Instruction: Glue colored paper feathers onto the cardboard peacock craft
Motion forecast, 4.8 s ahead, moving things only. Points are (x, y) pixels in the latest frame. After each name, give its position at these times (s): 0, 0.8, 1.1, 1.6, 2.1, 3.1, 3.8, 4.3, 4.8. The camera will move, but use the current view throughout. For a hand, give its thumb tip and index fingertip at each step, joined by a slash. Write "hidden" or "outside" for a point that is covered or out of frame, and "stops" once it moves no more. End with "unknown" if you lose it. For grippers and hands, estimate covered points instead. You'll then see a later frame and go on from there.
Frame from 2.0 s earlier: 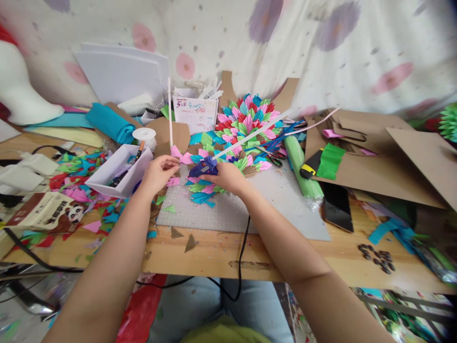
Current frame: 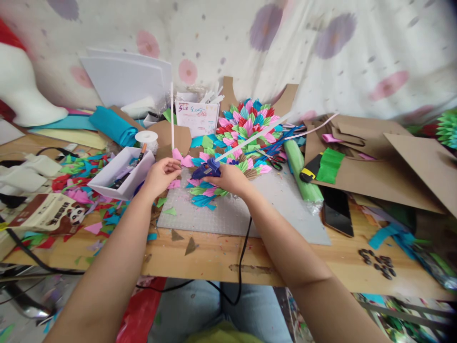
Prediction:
blue hot glue gun: (207, 170) (211, 164) (225, 153) (226, 150) (234, 145) (240, 140) (274, 134) (279, 132) (253, 139)
left hand: (182, 172)/(180, 164) (183, 173)/(181, 165) (188, 180)/(188, 169) (188, 180)/(188, 167) (189, 176)/(188, 167) (192, 179)/(190, 169) (226, 176)/(227, 176) (238, 196)/(240, 197) (211, 166)/(206, 162)
right hand: (204, 179)/(213, 178) (206, 172)/(215, 172) (218, 161)/(226, 168) (218, 158)/(227, 166) (225, 151)/(231, 162) (231, 146)/(236, 158) (263, 138)/(266, 150) (268, 134)/(271, 148) (244, 144)/(248, 154)

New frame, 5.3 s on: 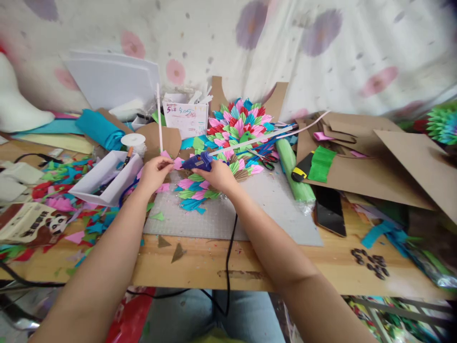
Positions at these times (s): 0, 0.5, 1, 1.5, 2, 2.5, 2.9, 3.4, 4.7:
blue hot glue gun: (199, 163) (194, 165) (194, 165) (192, 166) (193, 165) (200, 160) (203, 155) (208, 150) (216, 142)
right hand: (192, 169)/(203, 169) (188, 171)/(200, 170) (188, 171)/(200, 170) (187, 171)/(199, 169) (187, 172)/(200, 169) (195, 167)/(204, 167) (197, 162)/(205, 166) (198, 155)/(205, 165) (206, 147)/(209, 157)

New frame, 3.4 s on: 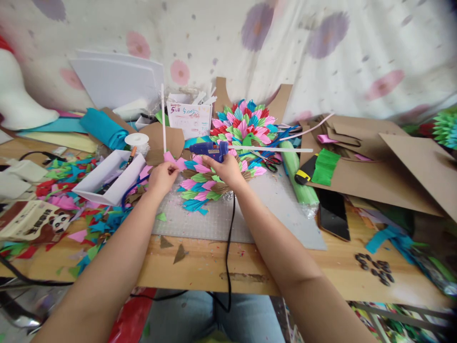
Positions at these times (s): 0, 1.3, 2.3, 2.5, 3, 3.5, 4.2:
blue hot glue gun: (212, 151) (220, 143) (221, 143) (221, 143) (220, 144) (221, 143) (257, 141)
left hand: (178, 171)/(178, 171) (173, 173)/(180, 165) (180, 168)/(181, 164) (181, 168)/(181, 165) (182, 168)/(181, 165) (181, 170)/(180, 164) (183, 162)/(184, 155)
right hand: (203, 156)/(208, 166) (210, 148)/(213, 158) (211, 147)/(212, 155) (211, 148)/(213, 156) (210, 147)/(212, 156) (212, 147)/(213, 154) (247, 146)/(247, 156)

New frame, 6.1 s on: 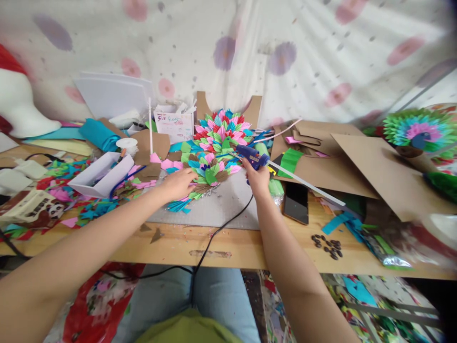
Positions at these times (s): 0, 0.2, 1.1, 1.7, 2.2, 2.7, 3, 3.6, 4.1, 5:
blue hot glue gun: (252, 156) (251, 157) (249, 158) (256, 157) (250, 158) (214, 157) (181, 164) (180, 169) stops
cardboard peacock with pink, green and blue paper feathers: (199, 174) (199, 174) (199, 182) (198, 187) stops
left hand: (193, 184)/(197, 181) (189, 179)/(191, 176) (189, 190)/(194, 185) (208, 201)/(213, 203) (205, 176)/(203, 175) (168, 169)/(167, 169) (162, 171)/(163, 169) (160, 171)/(161, 170) (159, 170)/(160, 169) (156, 169)/(150, 163)
right hand: (244, 159)/(243, 166) (243, 159)/(242, 165) (241, 161)/(242, 167) (246, 158)/(246, 167) (241, 161)/(242, 168) (207, 164)/(212, 167) (176, 173)/(186, 172) (174, 176)/(186, 173) stops

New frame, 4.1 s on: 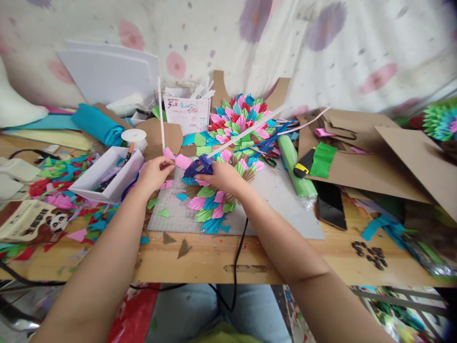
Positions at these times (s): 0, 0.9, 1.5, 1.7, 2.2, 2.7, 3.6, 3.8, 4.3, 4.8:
blue hot glue gun: (200, 168) (198, 168) (199, 168) (198, 168) (198, 168) (201, 167) (211, 155) (212, 155) (213, 151) (216, 146)
left hand: (174, 167)/(174, 166) (170, 167)/(162, 159) (172, 167)/(163, 160) (171, 166)/(163, 160) (171, 166)/(164, 160) (177, 169)/(168, 163) (182, 177)/(175, 172) (181, 178)/(175, 172) (182, 175)/(174, 171) (184, 175)/(176, 172)
right hand: (195, 176)/(206, 172) (194, 177)/(206, 174) (195, 176)/(206, 173) (194, 176)/(206, 173) (194, 177)/(205, 174) (197, 176)/(208, 175) (204, 163)/(209, 168) (204, 162)/(209, 167) (206, 158)/(212, 166) (209, 153)/(213, 166)

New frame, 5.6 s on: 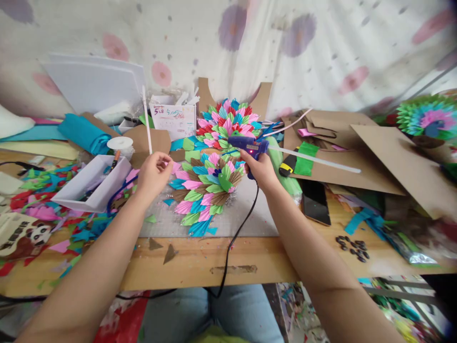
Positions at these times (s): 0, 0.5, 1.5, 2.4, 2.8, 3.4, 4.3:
blue hot glue gun: (250, 147) (258, 153) (246, 156) (190, 162) stops
left hand: (172, 163)/(170, 161) (235, 201)/(234, 197) (206, 164)/(197, 160) (171, 161)/(169, 161) (173, 163)/(171, 162) (172, 164)/(169, 162) (168, 162)/(166, 159)
right hand: (241, 151)/(239, 161) (249, 156)/(247, 166) (241, 161)/(241, 167) (185, 170)/(196, 167) stops

